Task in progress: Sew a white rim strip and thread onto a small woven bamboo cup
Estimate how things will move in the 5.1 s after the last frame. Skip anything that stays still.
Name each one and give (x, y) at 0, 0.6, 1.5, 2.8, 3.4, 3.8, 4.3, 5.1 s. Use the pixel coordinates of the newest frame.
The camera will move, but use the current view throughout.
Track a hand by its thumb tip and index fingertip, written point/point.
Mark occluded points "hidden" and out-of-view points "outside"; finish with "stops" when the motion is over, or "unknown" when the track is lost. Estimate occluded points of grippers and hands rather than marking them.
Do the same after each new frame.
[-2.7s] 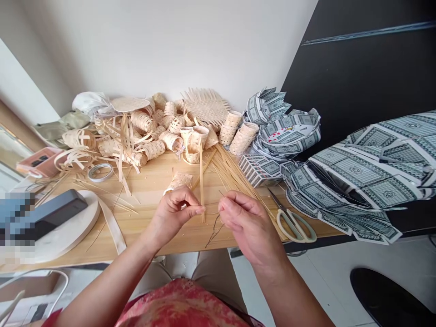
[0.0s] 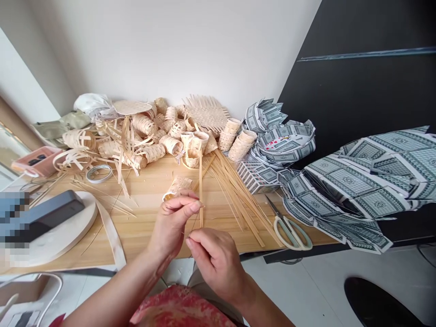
needle with dark thread: (191, 229) (218, 236) (222, 226) (208, 230) (208, 228) (205, 230) (197, 236) (207, 238)
left hand: (199, 203)/(195, 209) (188, 204)/(184, 211) (218, 224)/(211, 227) (201, 213)/(209, 216) (206, 214)/(200, 222) (202, 217)/(192, 219) (193, 214)/(181, 214) (193, 210)/(194, 211)
right hand: (193, 236)/(198, 253) (227, 208)/(231, 221) (224, 200)/(226, 213) (215, 212)/(213, 226) (220, 209)/(217, 223) (217, 208)/(216, 222) (206, 217)/(207, 230) (222, 214)/(226, 230)

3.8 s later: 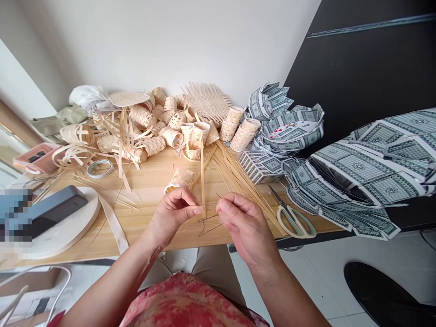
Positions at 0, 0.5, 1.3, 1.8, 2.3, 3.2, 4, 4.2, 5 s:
small woven bamboo cup with white rim: (181, 179) (181, 179) (181, 179) (181, 179) (181, 179) (181, 179) (166, 175) (159, 166) (195, 156)
needle with dark thread: (208, 221) (200, 227) (210, 230) (212, 225) (219, 224) (400, 132) (212, 202) (236, 190) (236, 190)
left hand: (204, 209)/(194, 210) (195, 205)/(183, 206) (195, 202)/(196, 203) (197, 205)/(201, 205) (176, 235)/(168, 244) unknown
right hand: (220, 199)/(219, 213) (208, 208)/(209, 221) (225, 205)/(229, 221) (229, 196)/(233, 208) (278, 200)/(272, 198) outside (222, 186)/(219, 192) (219, 185)/(214, 187) (206, 162)/(199, 165)

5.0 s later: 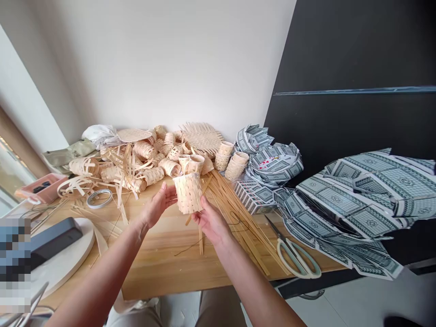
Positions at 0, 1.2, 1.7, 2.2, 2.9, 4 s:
small woven bamboo cup with white rim: (189, 193) (191, 188) (180, 195) (171, 194) (162, 191) (151, 188)
scissors with white and green handles: (290, 251) (290, 251) (290, 251) (284, 245) (294, 248) (193, 216)
left hand: (165, 180)/(181, 186) (175, 200)/(180, 199) (178, 205)/(182, 191) (162, 193)/(172, 187) (151, 190)/(161, 184) (139, 188)/(153, 181)
right hand: (201, 195)/(195, 197) (202, 196)/(194, 195) (187, 207)/(194, 195) (283, 246)/(279, 243) (296, 258)/(294, 242) (194, 216)/(192, 211)

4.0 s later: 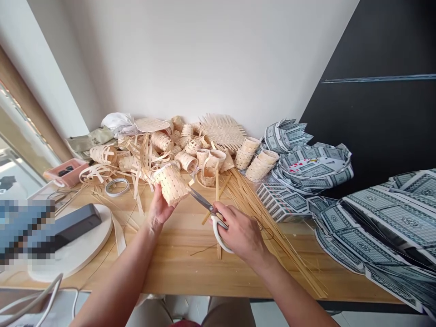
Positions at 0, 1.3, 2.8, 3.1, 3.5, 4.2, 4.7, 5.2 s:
small woven bamboo cup with white rim: (171, 183) (175, 188) (174, 199) (171, 198) (172, 196) (180, 196) stops
scissors with white and green handles: (215, 218) (216, 222) (218, 224) (214, 222) (224, 218) (209, 215) stops
left hand: (156, 180)/(170, 174) (162, 182)/(175, 177) (167, 199)/(169, 184) (163, 192)/(168, 182) (162, 194)/(172, 181) (173, 205)/(181, 185) (178, 206)/(186, 187) (177, 206)/(183, 186)
right hand: (215, 218)/(212, 211) (213, 224)/(213, 217) (208, 225)/(207, 220) (205, 225)/(204, 220) (214, 220)/(214, 211) (207, 217)/(205, 210) stops

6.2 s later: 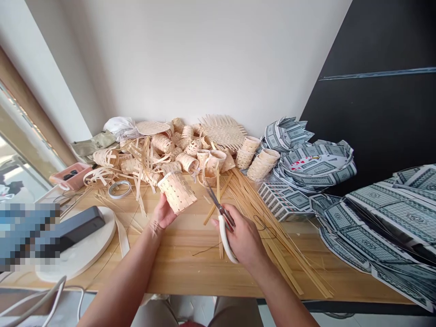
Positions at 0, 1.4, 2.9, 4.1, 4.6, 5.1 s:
small woven bamboo cup with white rim: (177, 193) (186, 193) (193, 199) (179, 192) (194, 193) (182, 193)
scissors with white and green handles: (223, 217) (209, 212) (213, 210) (215, 216) hidden hidden
left hand: (165, 191)/(178, 186) (183, 196)/(187, 183) (195, 207)/(199, 191) (172, 188)/(181, 185) (180, 191)/(192, 187) (177, 188)/(186, 186)
right hand: (214, 218)/(216, 211) (210, 216)/(208, 206) (212, 212)/(211, 205) (209, 218)/(211, 211) unknown

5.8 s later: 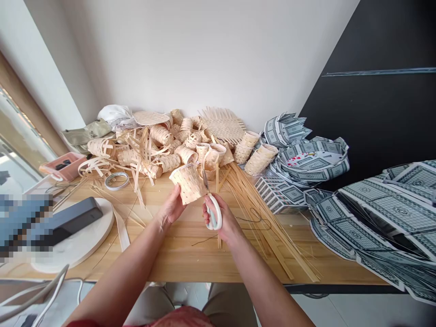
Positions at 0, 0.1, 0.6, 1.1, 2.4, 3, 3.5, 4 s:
small woven bamboo cup with white rim: (188, 183) (184, 182) (192, 187) (190, 189) (181, 178) hidden hidden (193, 166)
left hand: (180, 182)/(190, 178) (179, 182)/(187, 178) (187, 186)/(189, 176) (188, 186)/(186, 177) (190, 187)/(174, 173) unknown
right hand: (205, 195)/(205, 199) (204, 195)/(205, 197) (206, 192)/(207, 194) (202, 195)/(203, 193) (201, 206)/(201, 194) (209, 200)/(209, 190) (209, 199)/(209, 190) (210, 196)/(211, 188)

